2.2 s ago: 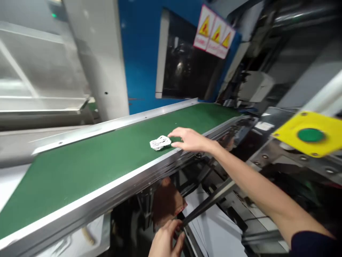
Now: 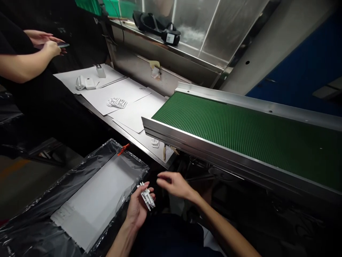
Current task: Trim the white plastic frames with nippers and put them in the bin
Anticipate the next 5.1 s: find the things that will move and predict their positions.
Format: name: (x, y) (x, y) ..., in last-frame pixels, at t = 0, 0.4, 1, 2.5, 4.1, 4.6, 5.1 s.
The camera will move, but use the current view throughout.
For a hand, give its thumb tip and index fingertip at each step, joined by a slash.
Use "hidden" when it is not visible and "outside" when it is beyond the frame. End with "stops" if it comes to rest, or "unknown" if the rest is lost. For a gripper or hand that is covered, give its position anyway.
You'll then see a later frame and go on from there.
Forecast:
stack of white plastic frames: (148, 197) (141, 197) (142, 181) (167, 182) hidden hidden (191, 196)
nippers with tan handles: (165, 151) (167, 150) (171, 172) (199, 191) hidden hidden (209, 219)
left hand: (148, 186)/(148, 182) (138, 188)/(144, 179) (139, 173)/(144, 168) (171, 176)/(174, 164) unknown
right hand: (159, 179)/(157, 176) (162, 156)/(170, 146) (174, 173)/(166, 170) (191, 198)/(193, 202) unknown

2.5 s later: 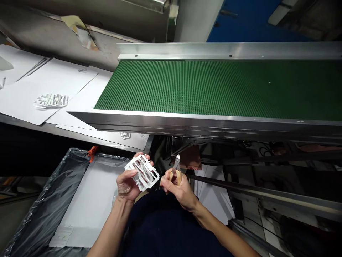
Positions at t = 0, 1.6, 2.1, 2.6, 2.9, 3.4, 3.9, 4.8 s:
stack of white plastic frames: (142, 172) hidden hidden (177, 179) (156, 184) (151, 182) (157, 188) (162, 190)
white plastic frame: hidden hidden hidden (188, 205) (171, 207) (167, 202) (172, 205) (175, 211)
nippers with tan handles: (175, 167) hidden hidden (196, 188) (180, 186) (172, 179) (190, 188) (188, 190)

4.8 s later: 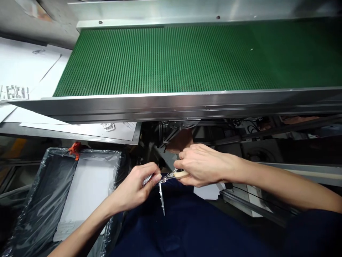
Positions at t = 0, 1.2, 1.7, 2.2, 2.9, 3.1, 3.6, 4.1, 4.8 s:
stack of white plastic frames: (147, 179) (147, 179) (147, 183) (147, 184) (139, 177) (137, 178) (133, 176) (130, 174) (129, 173)
white plastic frame: (162, 198) (150, 177) (150, 181) (150, 182) (143, 173) (141, 173) (136, 171) (137, 164) (153, 156)
nippers with tan handles: (175, 175) (178, 162) (175, 165) (175, 164) (162, 148) (158, 148) (151, 147) (157, 148) (169, 161)
left hand: (161, 176)/(158, 183) (147, 161)/(158, 158) (147, 165)/(160, 162) (146, 165)/(159, 163) (137, 157)/(148, 152) (134, 157)/(146, 152) (130, 156)/(142, 151) (131, 152)/(136, 146) (138, 149)/(141, 145)
right hand: (181, 176)/(186, 171) (177, 169)/(179, 159) (173, 172)/(178, 160) (172, 169)/(179, 164) (151, 157)/(157, 156) (148, 156)/(153, 156) (142, 155)/(146, 155) (145, 156)/(152, 157) (160, 154)/(153, 159)

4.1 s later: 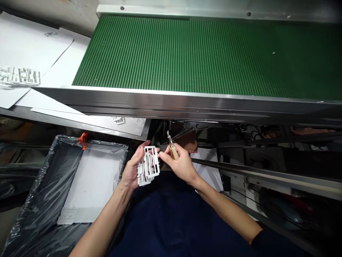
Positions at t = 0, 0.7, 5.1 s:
white plastic frame: (152, 161) (167, 154) (127, 153)
nippers with tan handles: (173, 148) (183, 161) (140, 142)
left hand: (146, 149)/(150, 142) (154, 146)/(156, 143) unknown
right hand: (161, 155)/(166, 156) (175, 153)/(167, 158) (127, 153)/(135, 148)

